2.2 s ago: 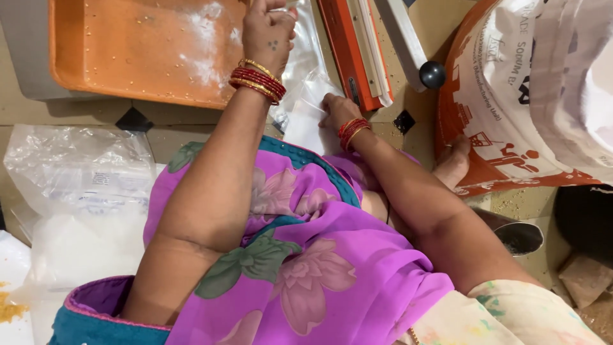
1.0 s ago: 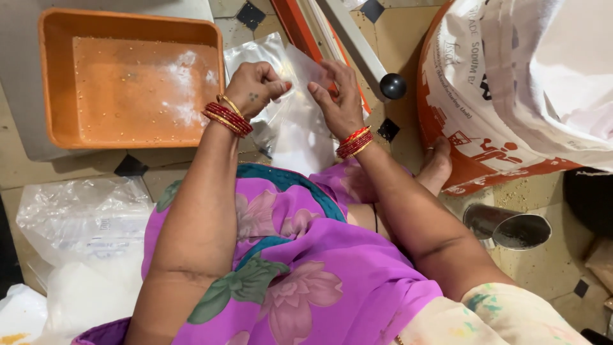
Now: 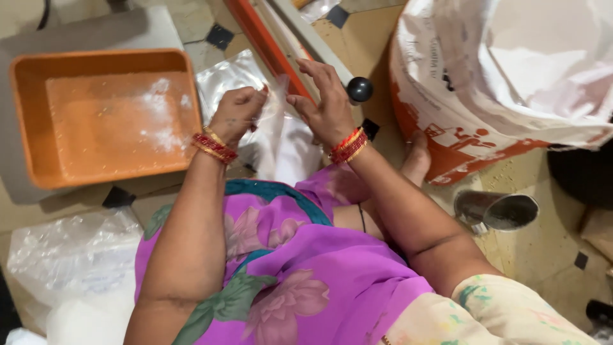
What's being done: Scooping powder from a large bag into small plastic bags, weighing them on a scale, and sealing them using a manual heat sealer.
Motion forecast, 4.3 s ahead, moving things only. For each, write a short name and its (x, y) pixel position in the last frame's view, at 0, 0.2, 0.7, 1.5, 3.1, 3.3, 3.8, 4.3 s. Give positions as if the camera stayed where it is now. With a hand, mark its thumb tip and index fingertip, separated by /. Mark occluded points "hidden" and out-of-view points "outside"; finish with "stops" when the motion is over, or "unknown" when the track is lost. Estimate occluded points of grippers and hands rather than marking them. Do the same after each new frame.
small clear plastic bag: (273, 110) (246, 103) (272, 109) (258, 105) hidden hidden hidden hidden
metal spoon: hidden (513, 69) (488, 61) (511, 45) (552, 63) (564, 87) (521, 56) (478, 55)
left hand: (267, 92)/(263, 109) (243, 75)/(244, 89) (267, 97)/(264, 92) (257, 105)/(260, 85) (501, 30)/outside (445, 45)/(458, 36) (459, 62)/(459, 44) (464, 36)/(454, 29)
right hand: (295, 95)/(301, 69) (422, 66)/(430, 50) (496, 73)/(508, 78) (566, 49)/(569, 51) (597, 94)/(599, 84) outside (549, 57)/(548, 55) (510, 51)/(515, 43)

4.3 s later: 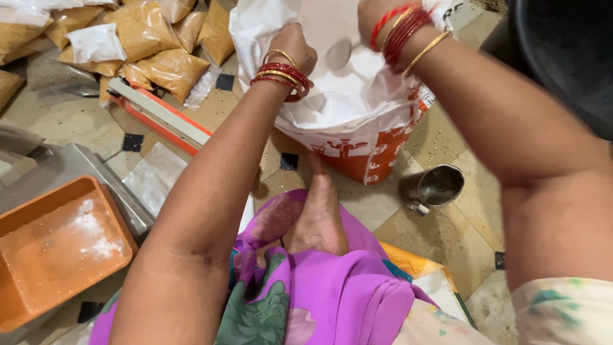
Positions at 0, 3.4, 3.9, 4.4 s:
metal spoon: (347, 50) hidden hidden (257, 81)
left hand: (306, 51)/(301, 48) (109, 224)/(98, 209) (137, 320)/(140, 320) outside

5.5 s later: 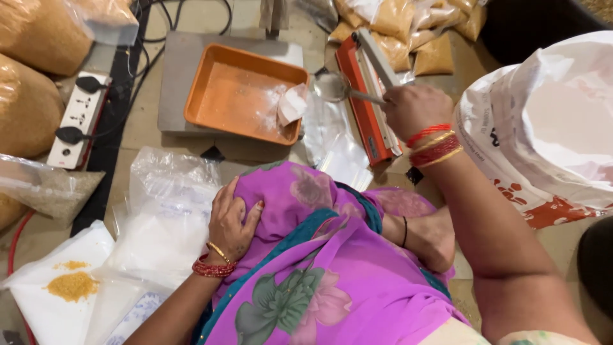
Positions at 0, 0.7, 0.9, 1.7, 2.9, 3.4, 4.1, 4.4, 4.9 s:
small clear plastic bag: (292, 104) (292, 104) (292, 104) (292, 104) (292, 104) (292, 104) (292, 104) (283, 96) (316, 72)
metal spoon: (351, 93) (516, 114) (545, 118) (576, 116) (325, 87) (450, 84) hidden hidden hidden
left hand: (260, 205)/(242, 215) (266, 211)/(253, 215) (268, 213)/(254, 218) (264, 214)/(252, 217) (274, 217)/(257, 219) (286, 210)/(267, 200) (307, 147)/(302, 129) (289, 115)/(286, 111) (325, 75)/(313, 81)

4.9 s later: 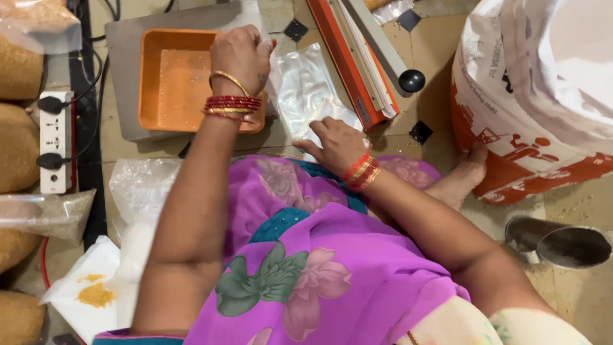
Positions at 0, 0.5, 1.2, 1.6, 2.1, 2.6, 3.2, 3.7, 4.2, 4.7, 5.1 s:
small clear plastic bag: (259, 40) (292, 82) (306, 101) (294, 105) (293, 102) (298, 105) (291, 111) (291, 112) (297, 97) (327, 82) (330, 68)
left hand: (273, 40)/(260, 51) (292, 63)/(275, 76) (284, 105)/(280, 107) (271, 107)/(268, 109) (264, 96)/(265, 101) (276, 104)/(278, 99) (270, 99)/(273, 98) (275, 100)/(273, 103) (287, 75)/(271, 74) (314, 71)/(326, 74) (328, 61)/(325, 64)
right hand: (297, 144)/(314, 131) (295, 130)/(299, 130) (331, 102)/(318, 89) (315, 109)/(308, 105) (316, 111)/(313, 110) (305, 110)/(311, 111) (306, 116)/(308, 118) (298, 122)/(303, 108) (307, 101)/(311, 94) (308, 115)/(310, 96) (357, 70)/(359, 64)

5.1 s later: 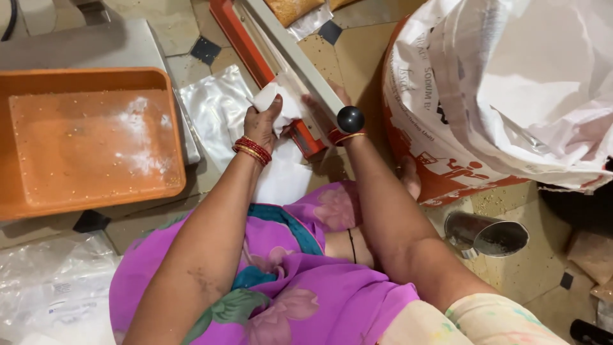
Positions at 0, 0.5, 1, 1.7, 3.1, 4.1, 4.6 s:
small clear plastic bag: (281, 101) (275, 98) (276, 100) (279, 98) (286, 90) (283, 127) (282, 125)
orange heat sealer with grey lever: (280, 65) (273, 65) (279, 75) (284, 75) (293, 71) stops
left hand: (278, 94)/(274, 95) (279, 90)/(273, 94) (279, 94)/(273, 97) (280, 98)/(272, 97) (274, 86)/(270, 89) (284, 147)/(276, 131) (282, 140)/(271, 129)
right hand: (307, 99)/(308, 92) (315, 91)/(320, 75) (314, 88)/(321, 83) (328, 79)/(330, 99) (295, 131)/(291, 132) (288, 142)/(286, 123) (288, 137)/(287, 123)

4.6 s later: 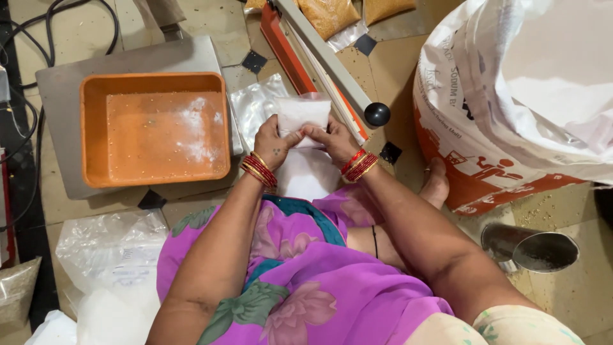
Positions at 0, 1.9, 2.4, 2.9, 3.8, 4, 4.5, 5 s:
small clear plastic bag: hidden hidden hidden (291, 135) (292, 149) (290, 148) (296, 145) (295, 149)

